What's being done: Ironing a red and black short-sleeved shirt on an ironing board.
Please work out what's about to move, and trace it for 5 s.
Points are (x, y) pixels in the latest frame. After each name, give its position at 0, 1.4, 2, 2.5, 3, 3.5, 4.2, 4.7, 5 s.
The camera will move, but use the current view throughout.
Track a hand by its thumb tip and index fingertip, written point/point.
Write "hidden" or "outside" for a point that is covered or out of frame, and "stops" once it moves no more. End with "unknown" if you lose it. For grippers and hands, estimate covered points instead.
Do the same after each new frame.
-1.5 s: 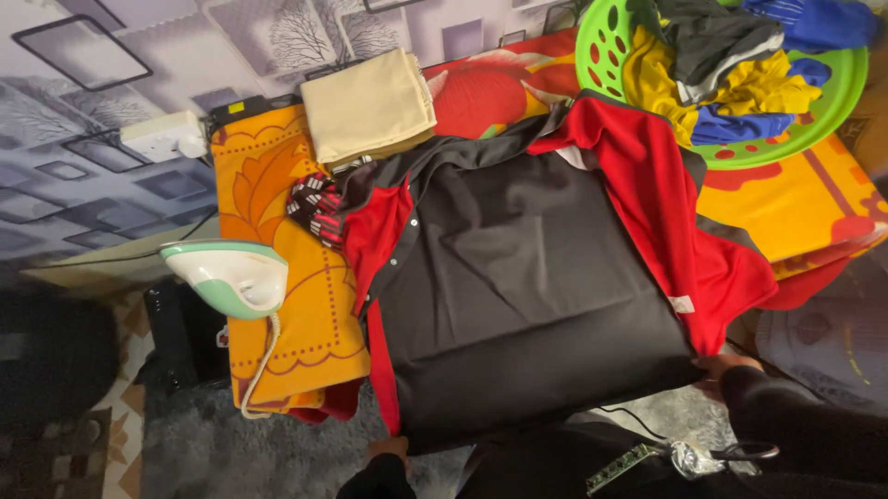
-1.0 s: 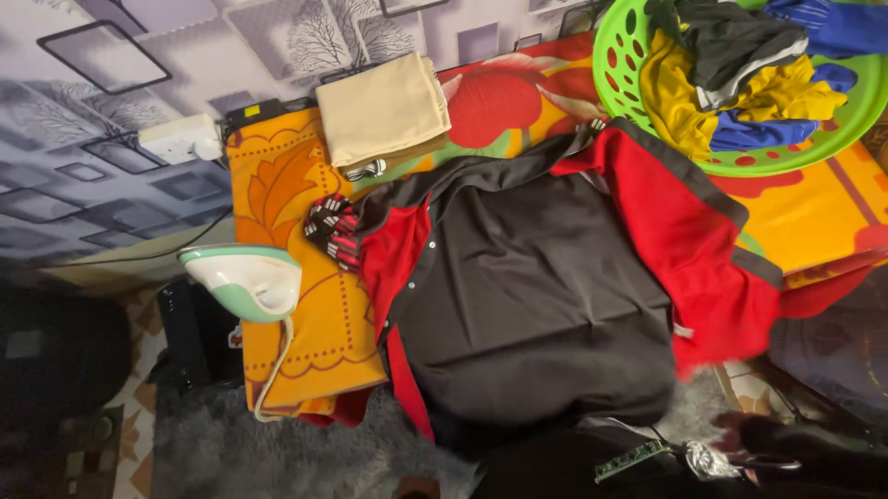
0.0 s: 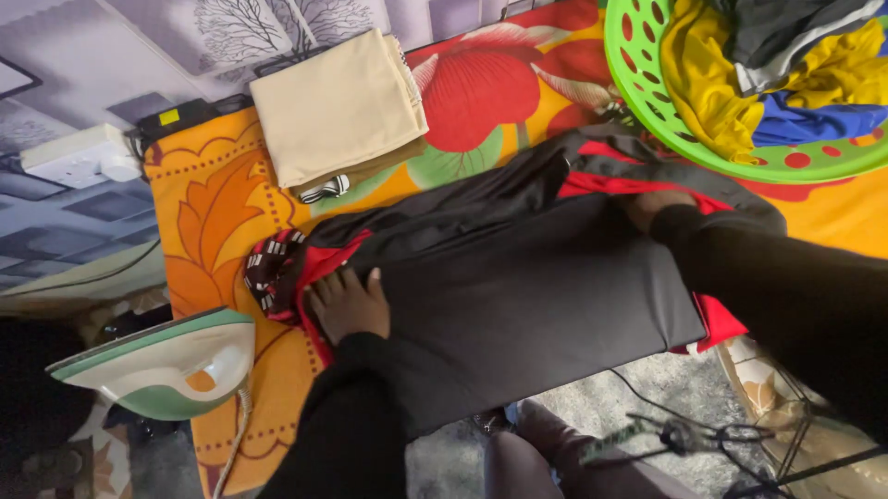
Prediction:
red and black shirt: (520, 284) (528, 296) (519, 297) (503, 275) (504, 272) (498, 273) (502, 262) stops
left hand: (380, 272)/(348, 267) (420, 432)/(399, 431) (411, 407)/(398, 413) (468, 273)/(446, 241) (477, 238)/(458, 218) (411, 229)/(405, 247) (410, 245)/(388, 244) (413, 259)/(378, 246) (389, 260)/(360, 251)
right hand: (611, 194)/(619, 187) (720, 337)/(733, 335) (682, 307)/(687, 293) (518, 244)/(522, 210) (511, 215)/(520, 177) (526, 190)/(541, 174) (546, 164)/(544, 138) (571, 215)/(586, 167) (588, 197)/(604, 157)

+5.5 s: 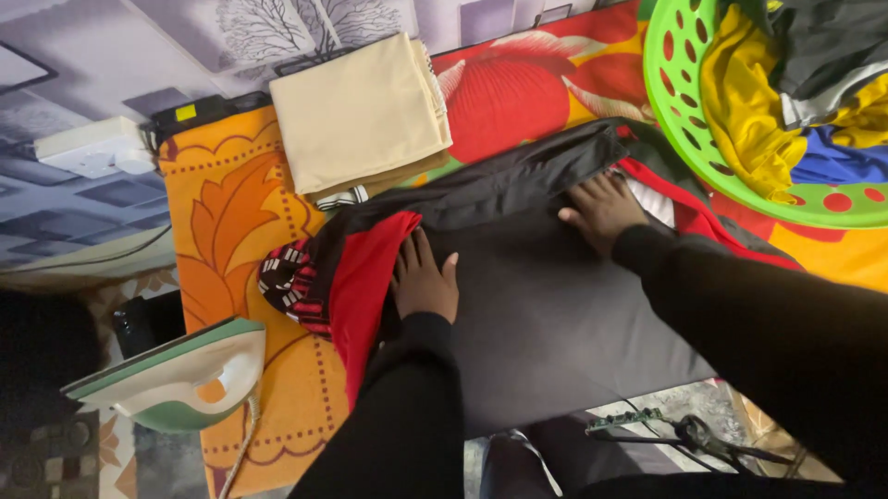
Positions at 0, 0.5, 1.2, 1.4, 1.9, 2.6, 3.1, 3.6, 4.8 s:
white and green iron: (180, 374) (180, 374) (180, 374) (180, 374) (180, 374) (145, 359) (309, 354) (492, 368) (416, 368)
left hand: (455, 255)/(415, 228) (469, 268)/(442, 233) (477, 354)/(453, 311) (446, 433)/(442, 417) (233, 478)/(206, 459) (273, 474)/(262, 469) outside (365, 417)/(336, 403) (364, 403)/(351, 392)
right hand: (563, 216)/(571, 186) (553, 226)/(560, 187) (550, 277)/(560, 230) (532, 384)/(531, 330) (302, 447)/(314, 399) (141, 397)/(150, 392) (299, 352)/(312, 384) (488, 327)/(495, 358) (395, 332)/(413, 365)

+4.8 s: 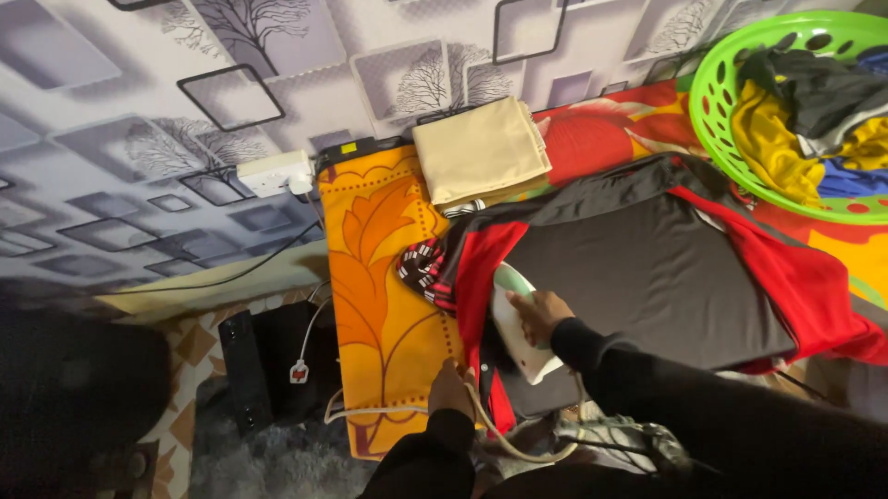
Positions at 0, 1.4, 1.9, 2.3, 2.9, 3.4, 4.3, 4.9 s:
white and green iron: (524, 323) (655, 274) (725, 280) (727, 287) (669, 235) (653, 221) (595, 238) (650, 268)
left hand: (471, 369)/(455, 364) (538, 392)/(543, 377) (535, 379)/(523, 371) (534, 377)/(521, 367) (535, 368)/(526, 373) stops
right hand: (512, 290)/(523, 319) (659, 250)/(661, 283) (736, 256)/(732, 289) (735, 259)/(737, 288) (665, 204)/(674, 235) (652, 200)/(648, 212) (588, 209)/(597, 239) (654, 243)/(659, 273)

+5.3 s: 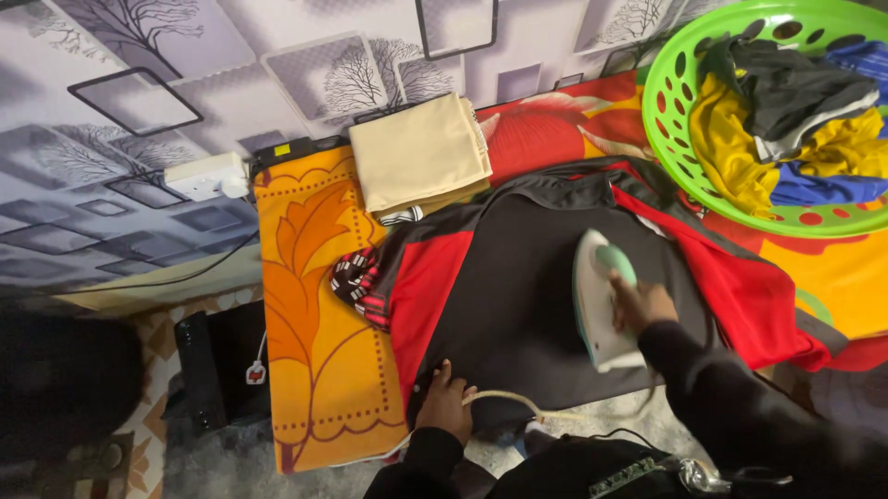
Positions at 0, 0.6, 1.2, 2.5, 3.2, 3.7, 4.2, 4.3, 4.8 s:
red and black shirt: (552, 284) (552, 284) (552, 284) (532, 265) (526, 279) (522, 289) (532, 295) stops
white and green iron: (608, 301) (589, 237) (509, 279) (466, 272) (439, 332) (422, 338) (425, 357) (441, 354) (610, 312)
left hand: (472, 391)/(463, 387) (467, 391)/(458, 384) (462, 379)/(453, 367) (422, 278)/(414, 264) (390, 335)/(382, 329) (388, 366)/(376, 355) (390, 369)/(378, 360) (402, 374)/(382, 363) (403, 391)/(380, 370)
right hand: (615, 272)/(620, 308) (590, 203)/(589, 233) (502, 253)/(516, 285) (453, 244)/(470, 275) (424, 305)/(441, 334) (411, 316)/(424, 357) (419, 337)/(435, 365) (435, 336)/(454, 364) (620, 286)/(618, 319)

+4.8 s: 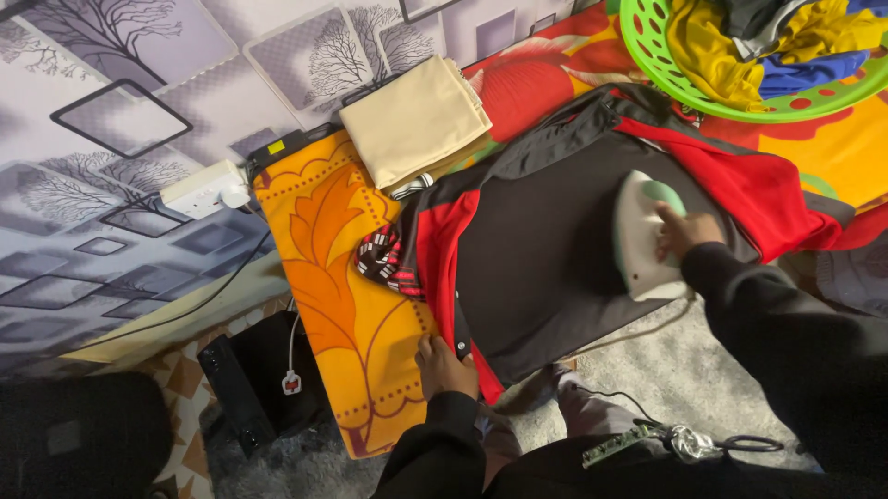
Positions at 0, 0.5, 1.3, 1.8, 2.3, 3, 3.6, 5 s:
white and green iron: (649, 236) (551, 297) (644, 287) (685, 235) (699, 262) (613, 256) (552, 266) (608, 298)
right hand: (656, 207)/(658, 240) (551, 277)/(566, 309) (660, 260)/(654, 293) (705, 199)/(694, 233) (728, 228)/(709, 257) (620, 227)/(620, 260) (546, 240)/(558, 275) (614, 274)/(617, 306)

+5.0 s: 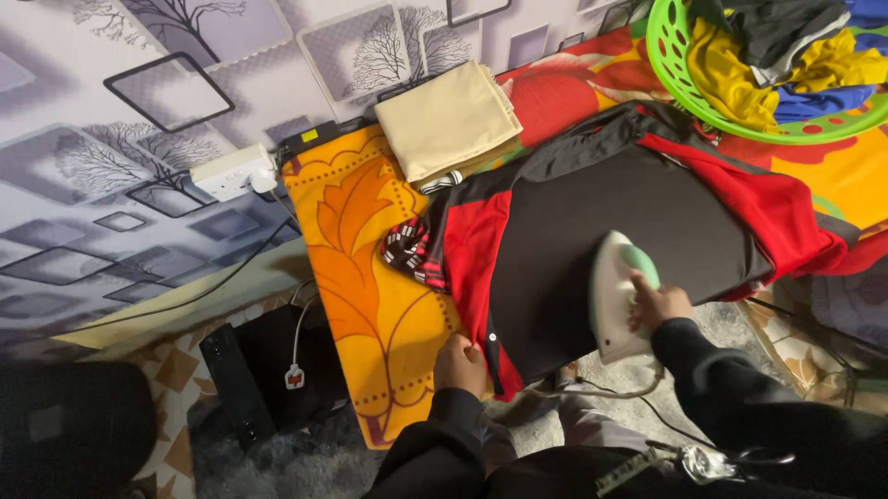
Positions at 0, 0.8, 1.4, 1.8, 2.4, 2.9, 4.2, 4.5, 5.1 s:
red and black shirt: (604, 236) (604, 236) (604, 236) (604, 236) (604, 236) (604, 236) (609, 235) (610, 221) (577, 232)
white and green iron: (623, 297) (646, 269) (691, 291) (559, 297) (328, 283) (351, 325) (357, 337) stops
left hand: (476, 344)/(469, 347) (473, 346)/(465, 350) (472, 347)/(468, 352) (441, 365)/(436, 359) (454, 431)/(458, 429) (432, 444)/(438, 442) (491, 333)/(462, 318) (521, 320)/(461, 297) (536, 361)/(512, 362)
right hand: (630, 274)/(631, 305) (663, 241)/(656, 265) (693, 276)/(710, 282) (566, 282)/(559, 308) (333, 361)/(330, 338) (370, 379)/(365, 354) (487, 330)/(489, 328) (498, 298)/(502, 303) (491, 178)/(486, 181)

